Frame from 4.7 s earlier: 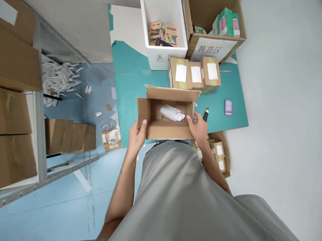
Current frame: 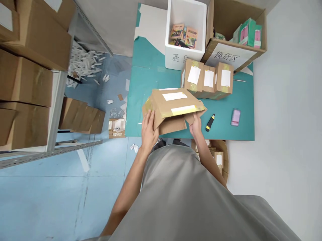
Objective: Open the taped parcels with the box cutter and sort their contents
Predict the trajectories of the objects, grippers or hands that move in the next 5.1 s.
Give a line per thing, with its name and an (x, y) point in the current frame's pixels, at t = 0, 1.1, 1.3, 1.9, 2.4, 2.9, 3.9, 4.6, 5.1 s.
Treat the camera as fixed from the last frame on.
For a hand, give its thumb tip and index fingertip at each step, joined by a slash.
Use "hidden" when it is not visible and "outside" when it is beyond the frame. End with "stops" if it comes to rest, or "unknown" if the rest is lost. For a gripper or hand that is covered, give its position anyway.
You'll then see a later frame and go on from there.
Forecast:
opened cardboard box: (174, 109) (182, 114) (193, 125) (171, 179) (161, 202) (163, 216) (163, 216) hidden hidden
small crumpled white paper ball: hidden hidden (163, 100) (163, 100) (163, 100) (163, 100) (163, 100) (163, 99) (166, 109)
left hand: (160, 123)/(154, 110) (170, 116)/(166, 112) (189, 122)/(185, 117) (182, 195)/(183, 188) outside/(172, 235) outside (182, 157)/(180, 152) (166, 109)/(166, 97) (170, 116)/(168, 108)
right hand: (193, 111)/(190, 109) (215, 134)/(214, 133) (210, 155)/(209, 152) (166, 232)/(161, 226) outside outside (195, 183)/(194, 178) (177, 119)/(179, 113) (174, 118)/(175, 106)

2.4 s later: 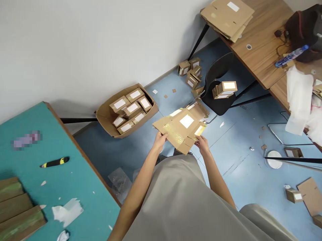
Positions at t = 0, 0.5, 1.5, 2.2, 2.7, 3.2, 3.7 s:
opened cardboard box: (180, 129) (190, 117) (190, 117) hidden hidden hidden hidden
white packing paper sheet: (68, 212) (68, 212) (68, 212) (68, 212) (76, 206) (96, 213) outside
small crumpled white paper ball: (63, 236) (63, 236) (63, 236) (63, 240) (78, 220) hidden hidden
left hand: (170, 133)/(167, 130) (190, 124)/(184, 123) (86, 188)/(94, 184) (76, 223)/(61, 237) (84, 207)/(77, 217) (97, 215)/(89, 217) outside
right hand: (195, 135)/(197, 136) (210, 125)/(213, 127) (109, 148)/(115, 144) (73, 207)/(67, 207) (85, 201)/(71, 211) (100, 207)/(102, 207) outside

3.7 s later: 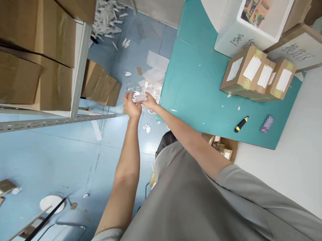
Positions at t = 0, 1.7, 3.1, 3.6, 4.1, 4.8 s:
long taped parcel with white labels: (243, 71) (227, 74) (210, 112) (210, 115) (210, 114) (211, 112)
left hand: (140, 104)/(133, 92) (228, 94)/(220, 82) (202, 120)/(201, 111) (201, 116)/(198, 113) (195, 122)/(196, 118) (205, 107)/(202, 106)

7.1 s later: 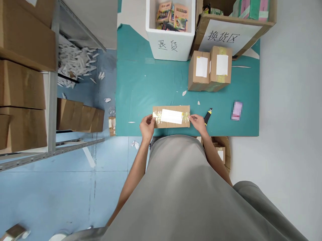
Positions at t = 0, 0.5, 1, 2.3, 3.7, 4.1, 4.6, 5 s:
long taped parcel with white labels: (171, 116) (188, 116) (183, 113) (155, 109) (166, 116) stops
small taped parcel with white label: (200, 70) (200, 70) (200, 70) (200, 70) (200, 70) (200, 70) (186, 69) (185, 67)
wide parcel with yellow tape and white label: (220, 68) (220, 68) (220, 68) (220, 68) (220, 68) (220, 68) (207, 64) (205, 63)
left hand: (154, 117)/(152, 115) (197, 133)/(201, 123) (188, 125)/(187, 113) unknown

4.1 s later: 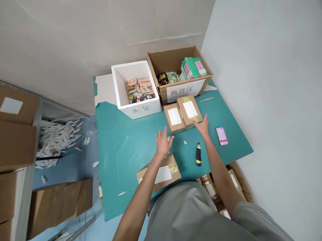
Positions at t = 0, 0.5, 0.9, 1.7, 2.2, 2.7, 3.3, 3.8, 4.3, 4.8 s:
long taped parcel with white labels: (160, 175) (160, 175) (160, 175) (170, 168) (174, 170) (173, 170) (173, 170) (173, 169) (161, 177) (161, 177)
black and yellow box cutter: (198, 154) (198, 154) (198, 154) (196, 156) (171, 183) (161, 189) (162, 189) (185, 167) (176, 179) (186, 177)
small taped parcel with white label: (174, 118) (164, 122) stops
wide parcel with yellow tape and white label: (190, 111) (179, 113) stops
left hand: (173, 136)/(167, 127) (166, 138)/(163, 130) (159, 139)/(156, 131) (160, 174)/(148, 166) (163, 182)/(158, 168) (164, 183)/(160, 169) (162, 182)/(159, 168) (161, 180)/(158, 167) (151, 171)/(148, 170) (151, 171)/(148, 170)
right hand: (191, 120)/(204, 114) (179, 125)/(192, 117) (179, 128)/(189, 119) (195, 153)/(193, 146) (175, 173)/(174, 167) (168, 178)/(166, 173) (166, 178)/(166, 175) (191, 159)/(188, 158) (181, 172)/(178, 169) (189, 171)/(186, 168)

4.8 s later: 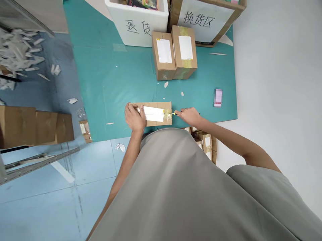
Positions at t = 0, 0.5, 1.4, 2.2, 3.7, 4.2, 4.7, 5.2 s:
long taped parcel with white labels: (152, 114) (146, 115) (173, 104) (173, 104) (172, 108) stops
black and yellow box cutter: (179, 114) (184, 115) (196, 105) (166, 115) (192, 111) (189, 110) (188, 111) (190, 114)
left hand: (142, 106)/(139, 106) (128, 105)/(124, 107) (157, 102)/(159, 100) (160, 102)/(157, 100) (176, 102)/(176, 98) (184, 103)/(185, 100) (182, 104)/(185, 101) (181, 104)/(184, 101)
right hand: (181, 115)/(177, 114) (176, 115)/(178, 118) (187, 101)/(191, 104) (168, 117)/(167, 115) (190, 111)/(187, 112) (189, 112)/(188, 106) (189, 112)/(188, 111) (191, 118)/(190, 118)

